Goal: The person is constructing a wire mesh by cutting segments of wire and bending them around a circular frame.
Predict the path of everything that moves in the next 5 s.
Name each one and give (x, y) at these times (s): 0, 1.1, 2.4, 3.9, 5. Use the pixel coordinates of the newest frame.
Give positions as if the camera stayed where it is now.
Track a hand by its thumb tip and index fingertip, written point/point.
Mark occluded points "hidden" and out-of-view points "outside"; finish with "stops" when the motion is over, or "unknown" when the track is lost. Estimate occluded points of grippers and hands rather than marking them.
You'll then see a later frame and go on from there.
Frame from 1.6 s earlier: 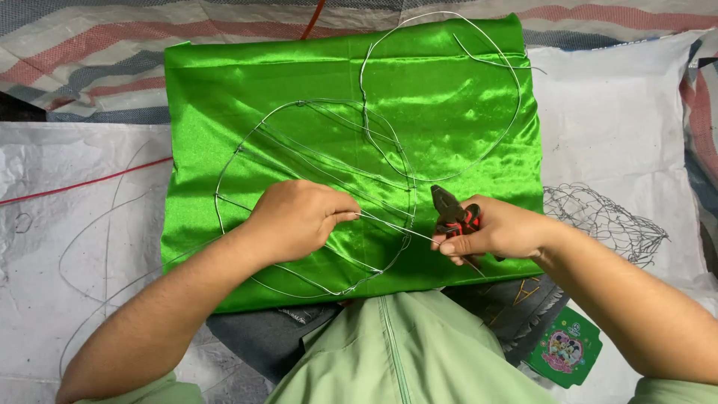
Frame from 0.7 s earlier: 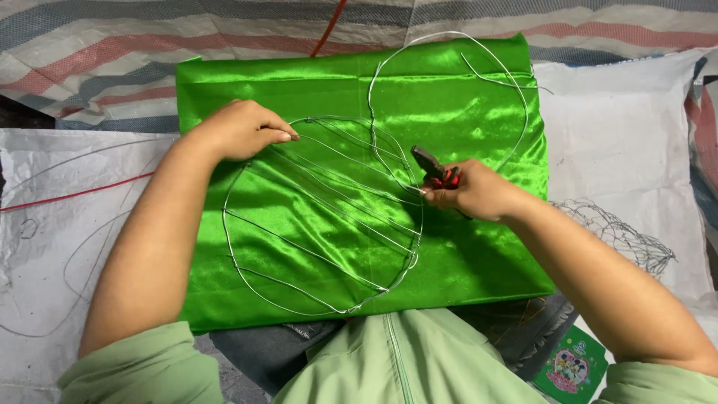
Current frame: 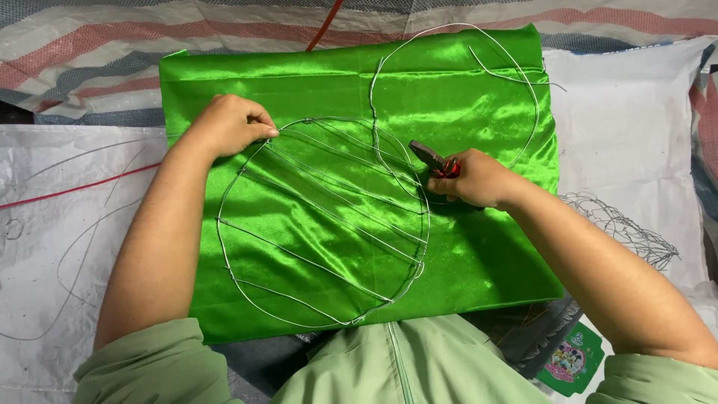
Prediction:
red and black pliers: (440, 165) (438, 171) (411, 266) (392, 313) (479, 235)
straight wire segment: (357, 175) (350, 170) (460, 175) (465, 235) (442, 278)
left hand: (270, 136)/(270, 132) (258, 131)/(261, 134) (364, 262)/(374, 252) (369, 306)/(354, 302) (209, 367)/(201, 358)
right hand: (431, 189)/(435, 185) (437, 193)/(443, 188) (407, 300)/(401, 252) (391, 336)/(398, 326) (482, 228)/(475, 220)

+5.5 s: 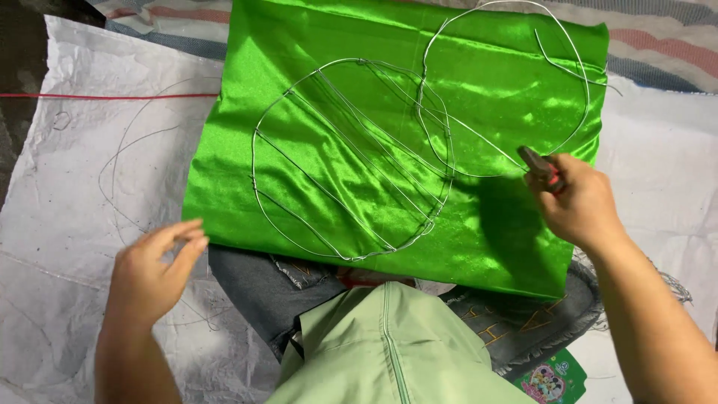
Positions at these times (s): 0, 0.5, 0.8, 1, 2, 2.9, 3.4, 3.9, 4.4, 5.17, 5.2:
red and black pliers: (544, 172) (426, 122) (414, 128) (410, 134) (434, 147) (438, 141) (478, 188) (495, 179) (494, 181) (468, 204) (468, 205)
round wire frame with crossbars: (352, 159) (352, 159) (338, 173) (335, 171) (329, 160) (348, 158) (356, 155) (366, 157) (372, 179) (370, 187) (370, 189)
straight wire segment: (477, 136) (373, 114) (373, 117) (367, 117) (369, 125) (384, 102) (391, 112) (401, 111) (419, 96) (391, 143) (391, 144)
left hand: (201, 246)/(194, 223) (320, 70)/(312, 59) (329, 77)/(326, 74) (327, 69)/(325, 72) (293, 69)/(323, 33) (323, 47)/(322, 55) (311, 44)/(318, 53) (308, 38)/(320, 47) (429, 157)/(439, 140) (439, 225)/(450, 200) (436, 224)/(449, 201)
right hand: (536, 182)/(540, 173) (421, 141)/(429, 139) (414, 145)/(422, 142) (421, 150)/(424, 139) (441, 170)/(446, 145) (446, 161)/(448, 144) (459, 199)/(463, 201) (469, 183)/(470, 182) (468, 184)/(466, 188) (443, 214)/(448, 219) (442, 215)/(447, 220)

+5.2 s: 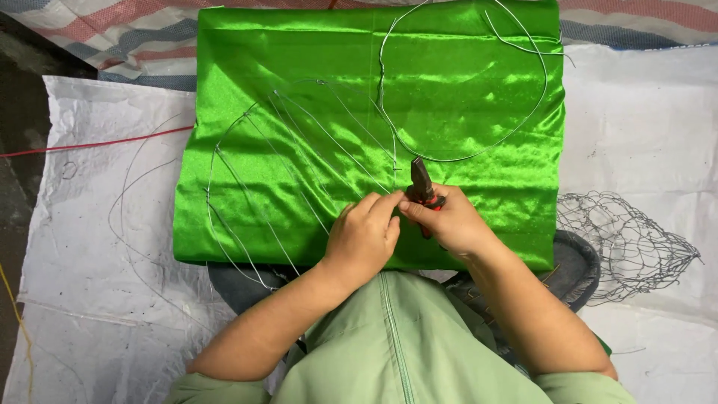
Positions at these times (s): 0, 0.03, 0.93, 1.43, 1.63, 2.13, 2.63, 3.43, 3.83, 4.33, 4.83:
red and black pliers: (423, 193) (423, 194) (396, 227) (397, 242) (390, 256) (382, 253) (372, 258) outside (513, 348) (356, 204) (338, 196)
round wire frame with crossbars: (303, 185) (303, 186) (284, 209) (276, 213) (275, 213) (271, 224) (265, 229) outside (399, 297) (367, 240) (360, 229)
straight wire segment: (337, 144) (336, 145) (308, 165) (287, 146) (300, 151) (270, 200) (253, 186) outside (393, 304) (377, 262) (371, 245)
left hand: (394, 217)/(400, 191) (391, 216)/(399, 192) (354, 241)/(365, 220) (347, 256)/(356, 237) (349, 265)/(356, 246) (342, 268)/(343, 240) (313, 270)/(324, 254) outside (295, 265)/(302, 250) (283, 196)/(291, 181) (290, 197)/(292, 181)
right hand: (400, 206)/(407, 210) (399, 207)/(405, 211) (365, 235)/(374, 243) (363, 263)/(366, 263) (358, 261)/(361, 263) (365, 256)/(363, 260) (339, 263)/(344, 263) outside (456, 356)/(433, 315) (363, 205)/(352, 187) (332, 211)/(332, 202)

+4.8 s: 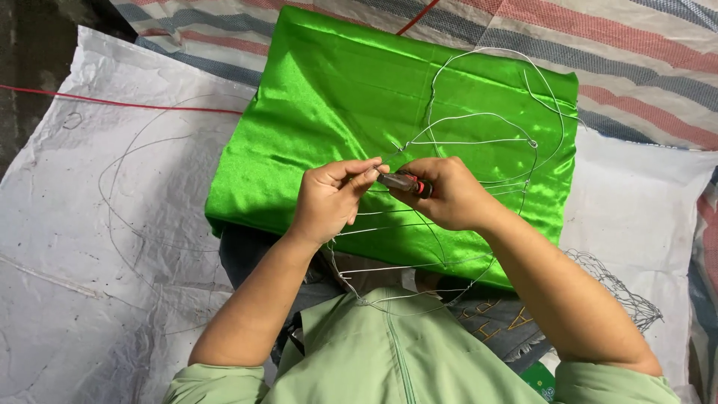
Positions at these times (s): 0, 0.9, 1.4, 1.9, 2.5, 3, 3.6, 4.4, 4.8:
red and black pliers: (408, 184) (384, 202) (387, 194) (379, 188) (381, 193) (379, 205) (376, 211) (377, 215) (375, 220)
straight wire segment: (432, 230) (489, 196) (493, 182) (481, 179) (473, 177) (469, 175) (467, 177) (456, 164) (458, 159)
left hand: (374, 173)/(378, 160) (328, 171)/(363, 163) (344, 180)/(364, 165) (346, 177)/(360, 162) (352, 183)/(359, 173) (361, 197)/(354, 191) (331, 177)/(346, 195) (358, 198)/(359, 200) (350, 199)/(358, 205)
right hand: (400, 196)/(400, 189) (398, 170)/(390, 166) (397, 162)/(397, 162) (386, 163)/(395, 167) (379, 167)/(388, 171) (373, 181)/(387, 184) (369, 183)/(380, 188) (368, 189)/(383, 192) (365, 192)/(380, 196)

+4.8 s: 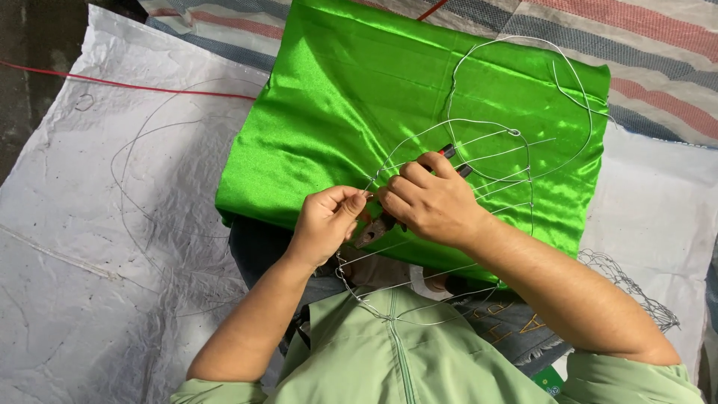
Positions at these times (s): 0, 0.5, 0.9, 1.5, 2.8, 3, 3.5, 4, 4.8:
red and black pliers: (387, 220) (386, 221) (382, 225) (478, 198) (584, 184) stops
round wire frame with crossbars: (435, 222) (436, 224) (435, 227) (420, 224) (420, 235) (422, 233) (429, 228) stops
straight wire segment: (477, 158) (471, 160) (467, 163) (419, 169) (407, 181) (441, 164) hidden hidden (383, 192)
left hand: (360, 195)/(368, 202) (367, 203)/(371, 199) (363, 202)/(370, 204) (344, 202)/(353, 202) (327, 214)/(337, 201) (441, 154)/(448, 113) (469, 152)/(464, 161) (462, 147)/(457, 162) (462, 156)/(459, 172)
right hand: (378, 190)/(392, 195) (374, 191)/(391, 196) (370, 197)/(388, 202) (463, 179)/(473, 172) (484, 152)/(478, 155) (483, 151)/(477, 152) (483, 150)/(479, 150) (475, 166)/(484, 136) (480, 155)/(481, 155)

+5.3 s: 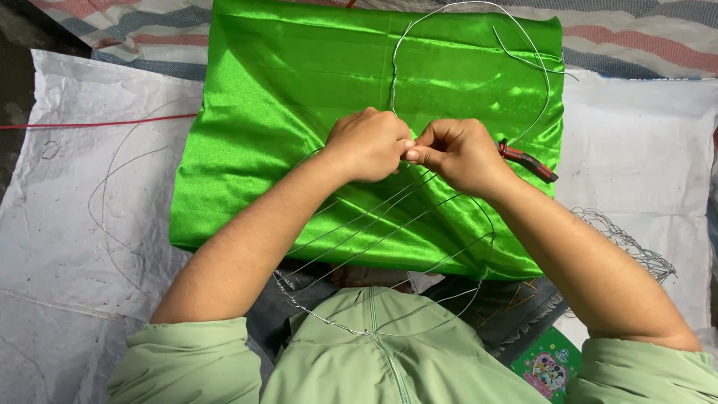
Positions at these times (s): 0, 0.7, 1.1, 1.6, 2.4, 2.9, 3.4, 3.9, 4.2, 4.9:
red and black pliers: (523, 159) (523, 159) (523, 159) (523, 159) (523, 159) (523, 159) (523, 159) (523, 159) (492, 151) (348, 210)
round wire frame with crossbars: (384, 233) (383, 232) (384, 230) (385, 231) (354, 119) (339, 175) (340, 162) (342, 173) (345, 168) (328, 167)
straight wire segment: (328, 205) (356, 180) hidden hidden hidden hidden hidden hidden hidden hidden
left hand: (400, 142)/(403, 160) (404, 142)/(408, 157) (401, 141)/(399, 151) (404, 143)/(403, 152) (112, 219)/(212, 187) (291, 246)/(296, 229) (297, 237)/(305, 232) (295, 245)/(298, 238) (295, 245)/(296, 234) (269, 233)/(273, 220)
right hand: (409, 159)/(417, 155) (414, 141)/(420, 145) (415, 151)/(414, 145) (417, 148)/(420, 147) (520, 80)/(522, 77) (426, 208)/(418, 211) (331, 261)/(325, 255) (491, 195)/(496, 181) (516, 188)/(534, 142) (419, 225)/(411, 214)

